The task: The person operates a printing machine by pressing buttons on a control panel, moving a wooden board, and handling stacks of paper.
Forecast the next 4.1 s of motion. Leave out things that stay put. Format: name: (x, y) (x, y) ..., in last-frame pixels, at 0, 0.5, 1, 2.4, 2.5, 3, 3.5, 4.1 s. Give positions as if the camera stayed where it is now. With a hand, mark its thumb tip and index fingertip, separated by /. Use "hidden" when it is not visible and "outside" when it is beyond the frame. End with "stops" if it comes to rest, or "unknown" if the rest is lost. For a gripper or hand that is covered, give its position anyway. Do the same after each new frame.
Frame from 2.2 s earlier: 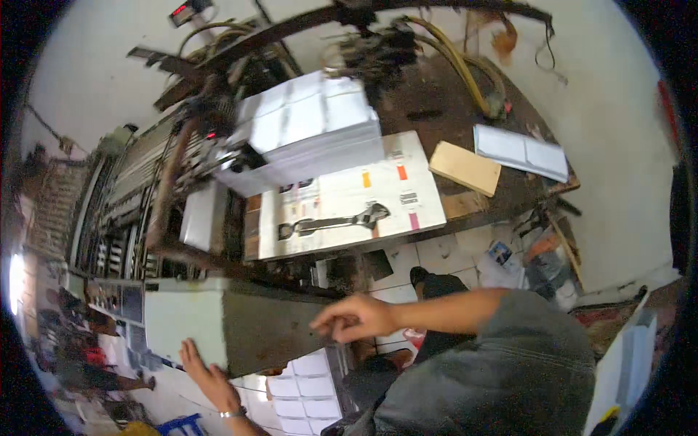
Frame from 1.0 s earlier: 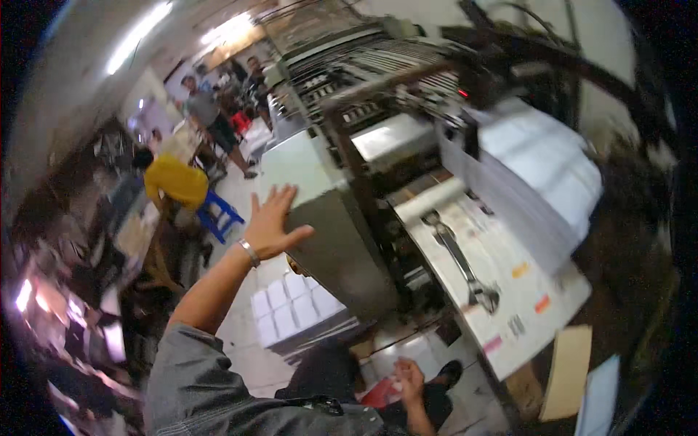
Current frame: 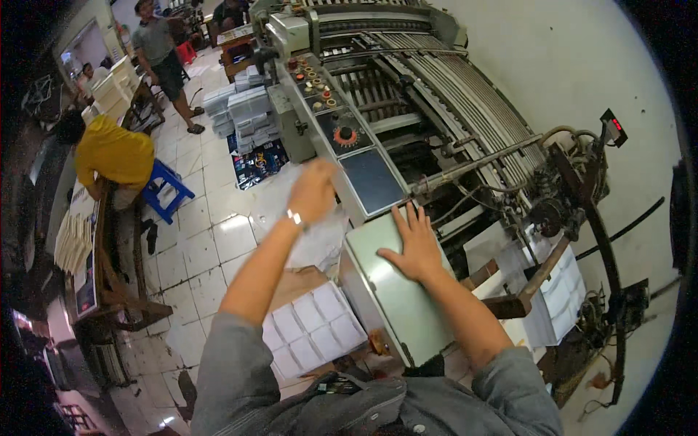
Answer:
left hand: (329, 182)/(339, 168) (315, 119)/(323, 104) (306, 112)/(322, 99) (271, 396)/(295, 350) outside unknown
right hand: (380, 252)/(397, 206) (376, 255)/(397, 211) (374, 252)/(397, 208) (385, 240)/(409, 202) (386, 250)/(416, 211) (385, 280)/(411, 236) (385, 284)/(413, 239) (436, 416)/(447, 380)

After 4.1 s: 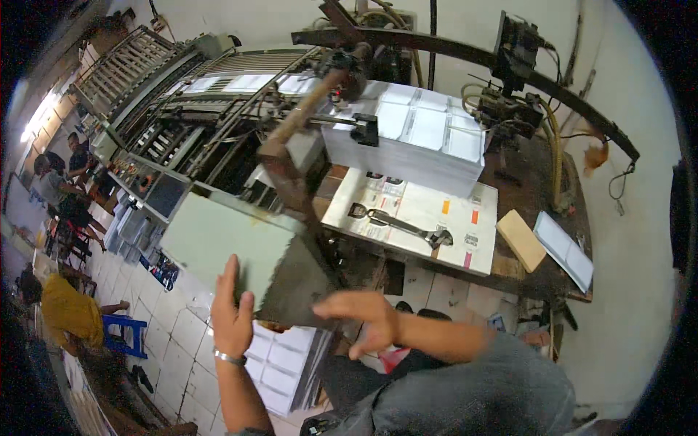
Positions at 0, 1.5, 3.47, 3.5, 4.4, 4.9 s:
left hand: (255, 294)/(233, 261) (229, 268)/(199, 245) (253, 269)/(208, 243) (253, 270)/(208, 243) (253, 270)/(208, 241) (248, 269)/(205, 240)
right hand: (350, 362)/(321, 309) (400, 342)/(398, 325) (392, 335)/(392, 321) stops

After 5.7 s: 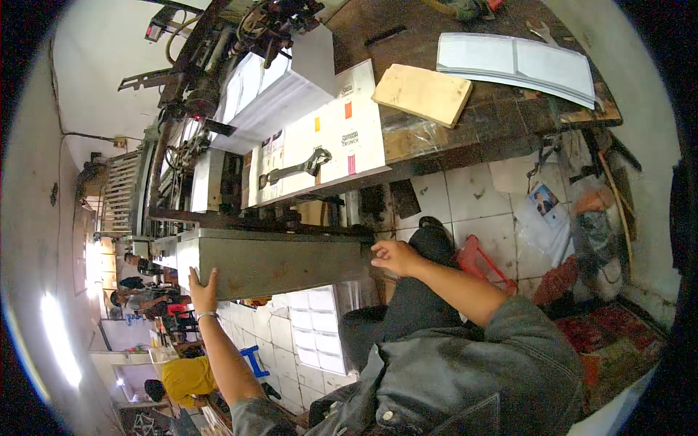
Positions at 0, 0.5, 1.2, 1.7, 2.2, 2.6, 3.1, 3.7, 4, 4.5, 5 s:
left hand: (215, 271)/(190, 267) (217, 269)/(191, 265) (219, 270)/(191, 266) (219, 270)/(190, 267) (220, 270)/(191, 267) (220, 270)/(191, 267) (220, 271)/(191, 268) (221, 272)/(193, 269) (226, 269)/(197, 268) (225, 261)/(197, 265) (168, 270)/(160, 269)
right hand: (371, 265)/(373, 249) (371, 262)/(373, 247) (374, 263)/(377, 249) (377, 263)/(377, 249) (377, 263)/(377, 250) (376, 264)/(377, 250) (377, 264)/(376, 250) (378, 264)/(376, 250) (383, 262)/(381, 248) (378, 267)/(374, 256) (195, 274)/(175, 260)

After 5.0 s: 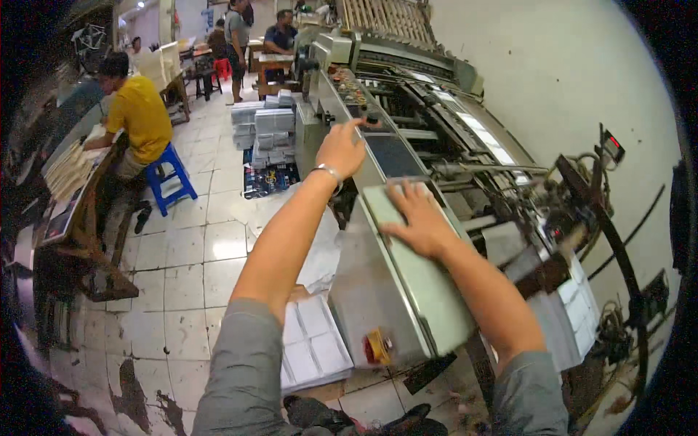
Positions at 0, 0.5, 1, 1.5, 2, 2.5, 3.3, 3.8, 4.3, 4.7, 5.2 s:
left hand: (360, 141)/(357, 121) (352, 118)/(344, 107) (350, 120)/(342, 109) (354, 121)/(347, 110) (361, 122)/(363, 117) (339, 118)/(338, 110) (349, 121)/(342, 108) stops
right hand: (383, 228)/(397, 178) (374, 246)/(390, 192) (374, 246)/(389, 196) (375, 245)/(389, 196) (379, 247)/(396, 198) (364, 240)/(381, 191) (375, 243)/(390, 194) stops

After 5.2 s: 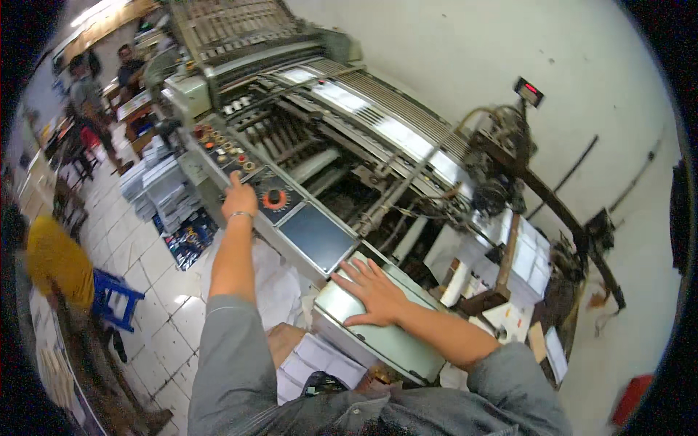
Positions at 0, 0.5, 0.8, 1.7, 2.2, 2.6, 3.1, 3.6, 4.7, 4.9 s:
left hand: (246, 185)/(235, 175) (253, 188)/(243, 175) (249, 184)/(236, 174) (241, 185)/(229, 174) (245, 184)/(233, 173) (244, 184)/(232, 174) (245, 185)/(231, 174) (248, 183)/(231, 170) stops

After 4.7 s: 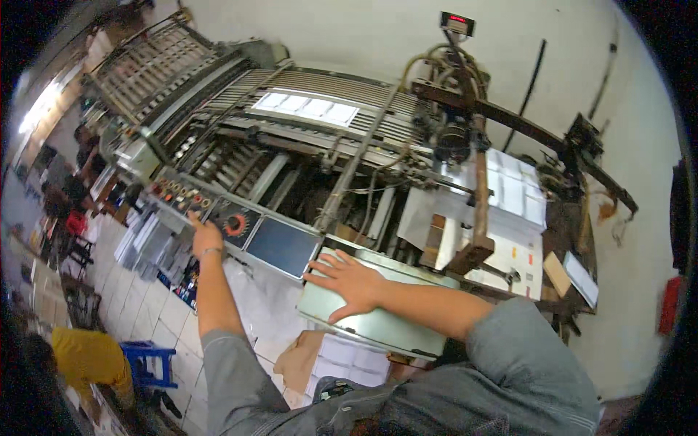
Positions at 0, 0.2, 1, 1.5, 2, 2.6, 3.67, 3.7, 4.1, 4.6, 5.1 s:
left hand: (208, 222)/(188, 211) (210, 222)/(191, 212) (214, 221)/(206, 203) (220, 219)/(208, 192) (305, 307)/(267, 293) (423, 329)/(383, 299) (321, 303)/(287, 291) (317, 305)/(282, 292) (352, 290)/(317, 282) (379, 290)/(339, 280) (407, 285)/(359, 278)

